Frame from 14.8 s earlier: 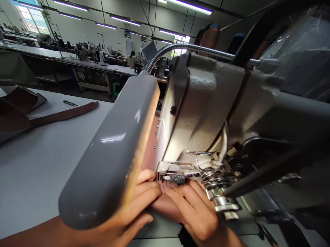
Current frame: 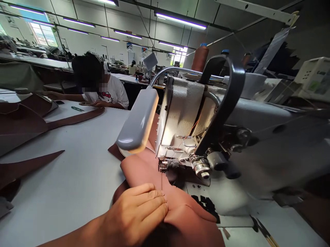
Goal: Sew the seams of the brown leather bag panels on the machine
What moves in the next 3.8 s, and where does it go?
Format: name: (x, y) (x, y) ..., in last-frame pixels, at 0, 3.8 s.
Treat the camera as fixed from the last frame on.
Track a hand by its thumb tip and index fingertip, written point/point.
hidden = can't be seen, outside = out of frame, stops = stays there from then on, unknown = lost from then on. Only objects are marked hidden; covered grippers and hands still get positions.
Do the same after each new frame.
brown leather bag panel assembly: (162, 196) (172, 194)
left hand: (158, 215)/(170, 210) (146, 190)/(158, 181)

